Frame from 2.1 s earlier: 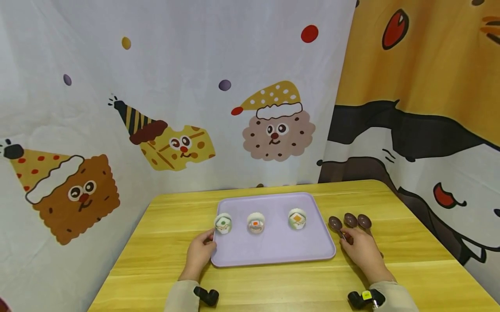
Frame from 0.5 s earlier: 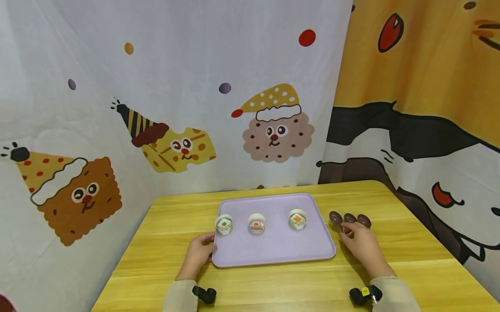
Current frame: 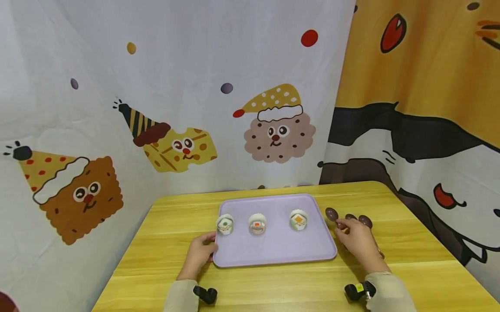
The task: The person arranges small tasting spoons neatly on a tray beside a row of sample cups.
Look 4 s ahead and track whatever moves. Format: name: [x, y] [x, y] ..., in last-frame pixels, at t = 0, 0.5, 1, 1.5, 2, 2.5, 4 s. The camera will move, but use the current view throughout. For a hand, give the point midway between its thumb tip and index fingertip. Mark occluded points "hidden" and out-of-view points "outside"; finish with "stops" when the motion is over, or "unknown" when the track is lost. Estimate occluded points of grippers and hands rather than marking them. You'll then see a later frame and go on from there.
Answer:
brown tasting spoon: [337, 222] [326, 219] [321, 220] [318, 221] stops
right hand: [339, 228] [329, 225] [323, 225] [320, 226] stops

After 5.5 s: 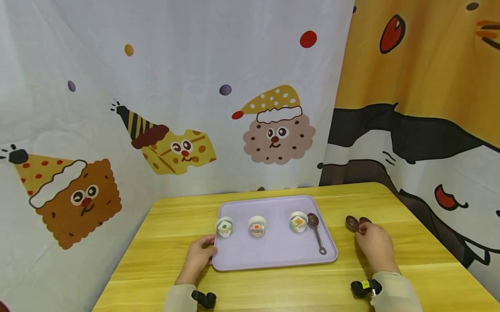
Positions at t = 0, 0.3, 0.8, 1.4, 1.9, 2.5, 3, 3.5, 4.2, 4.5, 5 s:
brown tasting spoon: [355, 229] [356, 229] [355, 224] [351, 220] [341, 219] [325, 217] [313, 217] [302, 218] [292, 220] [287, 222] [282, 226]
right hand: [362, 232] [362, 234] [359, 230] [354, 225] [343, 223] [327, 222] [316, 220] [304, 221] [293, 224] [288, 225] [283, 231]

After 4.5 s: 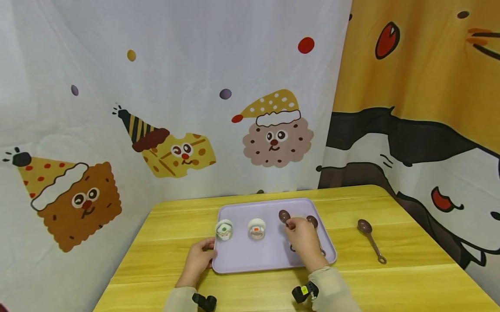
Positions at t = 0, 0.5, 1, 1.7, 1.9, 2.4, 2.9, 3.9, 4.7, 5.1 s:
brown tasting spoon: [287, 224] [281, 228] [280, 232] [280, 234] stops
brown tasting spoon: [370, 237] [370, 237] [370, 237] [370, 237] [370, 237] [370, 237] [370, 237] [368, 231] [370, 233] [368, 224]
right hand: [287, 227] [282, 233] [280, 236] [280, 238] [279, 238] [288, 226] [329, 216] [371, 232] [373, 239] [371, 232]

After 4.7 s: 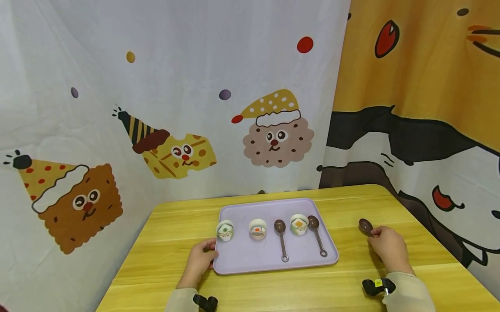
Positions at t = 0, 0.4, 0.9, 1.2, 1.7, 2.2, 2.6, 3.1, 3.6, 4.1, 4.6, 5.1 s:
brown tasting spoon: [370, 233] [368, 225] [364, 220] [352, 218] [324, 217] [306, 217] [285, 217] [253, 221] [243, 225] [240, 230] [238, 231] [239, 234]
right hand: [374, 238] [373, 232] [367, 227] [354, 223] [325, 222] [307, 221] [286, 222] [253, 226] [244, 230] [241, 236] [241, 240] [242, 242]

